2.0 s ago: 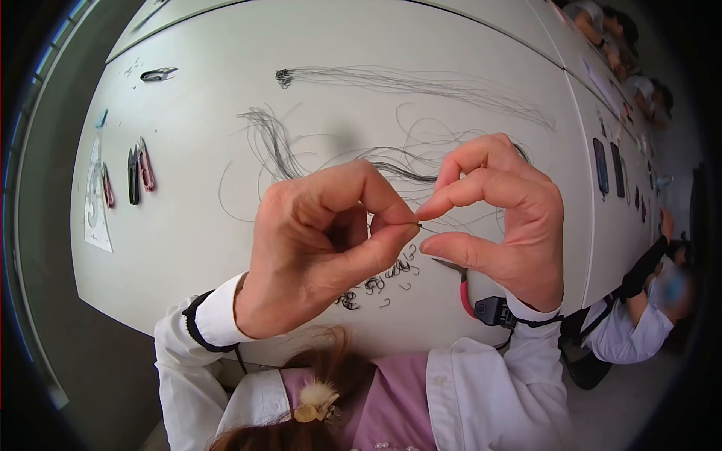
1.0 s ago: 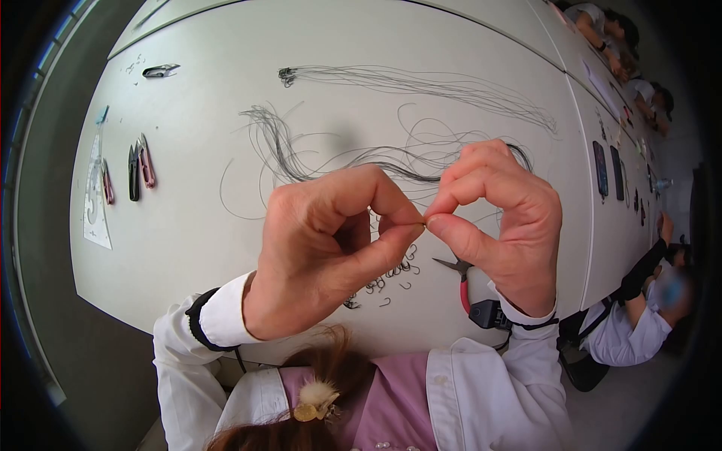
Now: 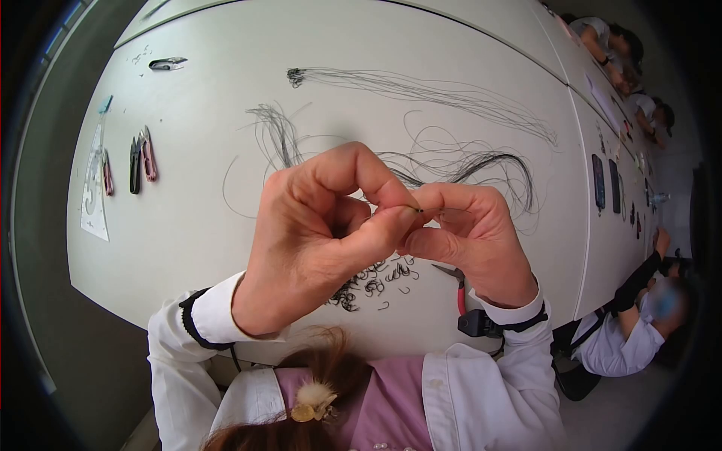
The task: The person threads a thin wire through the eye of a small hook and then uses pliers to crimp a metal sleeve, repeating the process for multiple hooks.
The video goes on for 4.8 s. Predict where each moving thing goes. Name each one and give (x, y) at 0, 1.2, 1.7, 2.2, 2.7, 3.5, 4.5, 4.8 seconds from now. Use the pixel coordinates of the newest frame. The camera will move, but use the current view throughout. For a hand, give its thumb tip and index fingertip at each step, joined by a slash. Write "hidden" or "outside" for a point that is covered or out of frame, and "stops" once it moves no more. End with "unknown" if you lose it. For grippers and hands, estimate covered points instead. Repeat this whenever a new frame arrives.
small black fishing hook: (416, 210) (445, 268) (412, 205) (422, 220) (433, 241) (427, 248) (419, 223) (420, 229)
thin dark wire strand: (412, 227) (444, 248) (405, 223) (423, 231) (435, 228) stops
left hand: (402, 220)/(386, 216) (409, 271)/(412, 276) (380, 221)/(384, 221) (392, 231)/(391, 230) (401, 244)/(399, 244) (404, 258)/(390, 255) (398, 240)/(386, 233) (398, 241)/(385, 237)
right hand: (404, 246)/(396, 228) (444, 235)/(450, 223) (403, 243)/(403, 235) (455, 260)/(451, 232) (449, 223)/(457, 209) (434, 221)/(441, 202) (438, 226)/(445, 213) (441, 232)/(447, 226)

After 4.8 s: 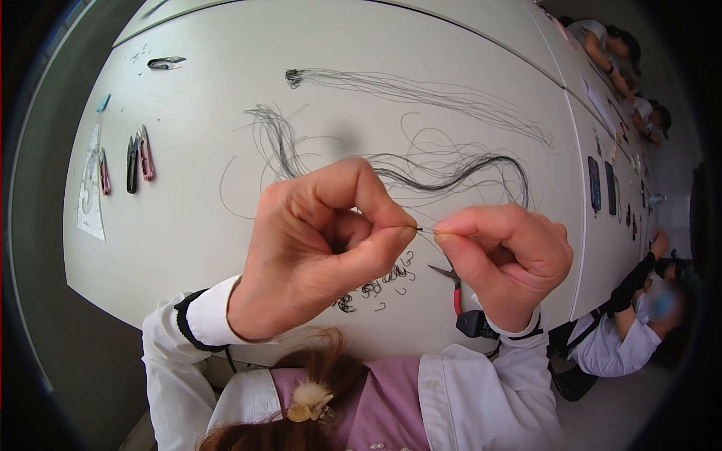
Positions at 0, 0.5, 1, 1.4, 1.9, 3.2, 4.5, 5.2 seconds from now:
small black fishing hook: (417, 229) (402, 213) (397, 215) (422, 255) (423, 256) (427, 244) (408, 223) (411, 227)
thin dark wire strand: (431, 231) (421, 228) (415, 228) (438, 242) (420, 248) (424, 234) (427, 229) (417, 227)
left hand: (396, 241)/(383, 237) (394, 224)/(372, 222) (382, 228)/(364, 224) (400, 262)/(392, 257) (397, 264)/(391, 263) (398, 253)/(394, 256) (384, 234)/(376, 230) (387, 238)/(381, 235)
right hand: (438, 233)/(444, 226) (428, 242)/(457, 190) (439, 242)/(434, 231) (456, 224)/(468, 218) (407, 263)/(405, 250) (434, 224)/(442, 217) (413, 239)/(426, 212) (420, 236)/(422, 223)

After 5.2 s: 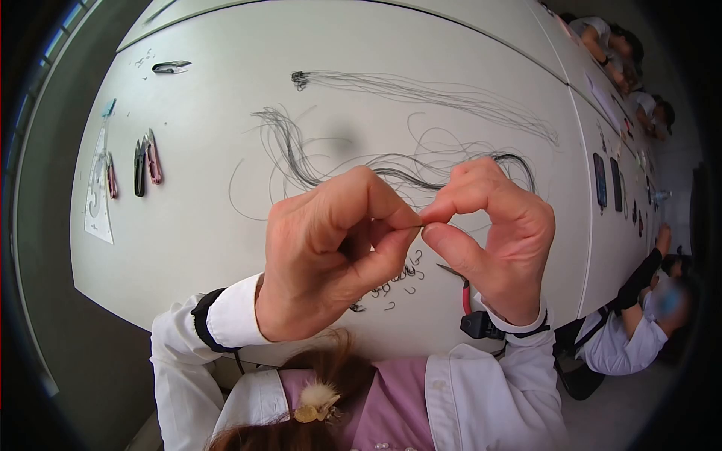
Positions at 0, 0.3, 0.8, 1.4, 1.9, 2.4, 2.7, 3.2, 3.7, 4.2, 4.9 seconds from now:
small black fishing hook: (421, 225) (419, 224) (416, 222) (405, 209) (395, 197) (417, 219) (429, 230) (423, 227) (412, 213) (414, 218) (417, 224)
thin dark wire strand: (426, 225) (424, 225) (421, 223) (407, 218) (396, 215) (457, 218) (430, 216) (419, 222) (425, 219) (423, 221) (421, 224)
left hand: (397, 236)/(392, 233) (400, 241)/(395, 235) (395, 237)/(389, 230) (398, 236)/(386, 230) (380, 209)/(373, 207) (387, 226)/(387, 228) (397, 238)/(400, 238) (395, 238)/(397, 238) (380, 224)/(382, 221) (387, 233)/(388, 233) (388, 235)/(390, 233)
right hand: (429, 235)/(432, 221) (438, 231)/(441, 224) (428, 228)/(429, 216) (423, 228)/(431, 211) (390, 246)/(400, 226) (447, 227)/(438, 226) (444, 209)/(451, 197) (415, 235)/(419, 224) (421, 235)/(423, 206) (433, 233)/(439, 219) (431, 231)/(437, 220)

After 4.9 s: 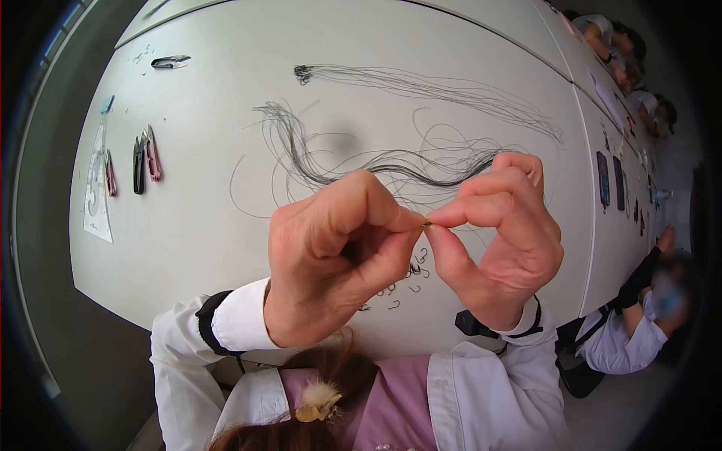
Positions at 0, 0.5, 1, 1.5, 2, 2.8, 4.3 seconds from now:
small black fishing hook: (426, 224) (434, 231) (434, 234) (412, 200) (409, 197) (435, 228) (416, 206)
thin dark wire strand: (431, 224) (436, 232) (436, 235) (406, 214) (404, 214) (434, 219) (412, 216)
left hand: (397, 235)/(399, 234) (394, 245)/(400, 245) (397, 243)/(407, 244) (394, 207)/(383, 208) (391, 209)/(389, 204) (398, 235)/(396, 233) (384, 209)/(386, 214)
right hand: (441, 231)/(447, 220) (442, 234)/(446, 229) (444, 236)/(450, 234) (399, 240)/(404, 220) (412, 231)/(426, 223) (447, 211)/(458, 201) (419, 228)/(421, 227)

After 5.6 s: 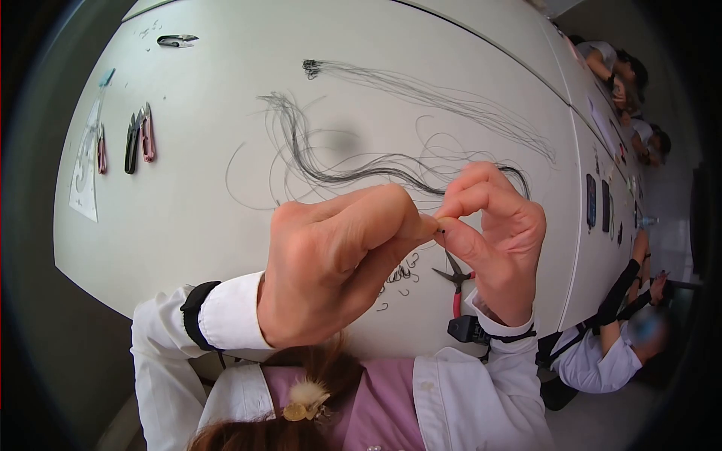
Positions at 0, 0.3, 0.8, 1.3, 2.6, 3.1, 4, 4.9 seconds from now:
small black fishing hook: (439, 231) (438, 231) (429, 213) (428, 226) (399, 178) (425, 221) (434, 235) (418, 209)
thin dark wire strand: (437, 222) (434, 221) (432, 214) (436, 226) (401, 203) (424, 234) (435, 220) (411, 224)
left hand: (401, 233)/(404, 232) (404, 234)/(412, 233) (398, 222)/(399, 219) (415, 238)/(412, 238) (390, 182)/(381, 190) (403, 226)/(389, 233) (408, 241)/(406, 239) (393, 215)/(385, 221)
right hand: (435, 232)/(443, 224) (433, 229)/(421, 224) (431, 222)/(435, 217) (441, 230)/(446, 230) (409, 223)/(421, 207) (442, 264)/(438, 240) (448, 207)/(454, 205) (437, 244)/(428, 231)

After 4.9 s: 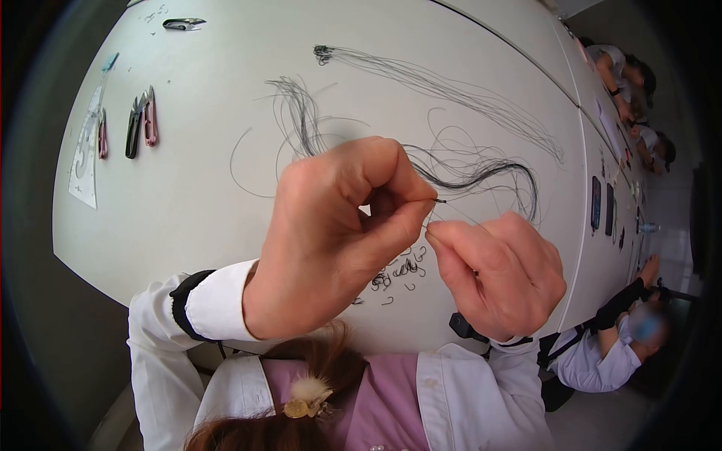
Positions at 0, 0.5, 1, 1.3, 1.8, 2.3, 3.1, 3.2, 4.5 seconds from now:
small black fishing hook: (439, 201) (448, 227) (451, 221) (444, 197) (439, 195) (443, 221) (452, 223) (454, 224) (446, 201)
thin dark wire strand: (431, 216) (453, 222) (448, 211) (441, 204) (434, 207) (442, 224) (450, 215) (451, 214) (458, 200)
left hand: (413, 206)/(405, 212) (419, 231)/(417, 235) (422, 228)/(419, 228) (426, 206)/(418, 206) (419, 204)/(415, 204) (416, 218)/(417, 223) (426, 222)/(415, 222) (426, 223)/(417, 224) (432, 215)/(435, 203)
right hand: (454, 238)/(449, 224) (466, 226)/(477, 205) (460, 206)/(464, 198) (444, 213)/(452, 200) (459, 246)/(454, 207) (466, 238)/(464, 214) (462, 210)/(471, 200) (460, 208)/(470, 199) (465, 206)/(477, 197)

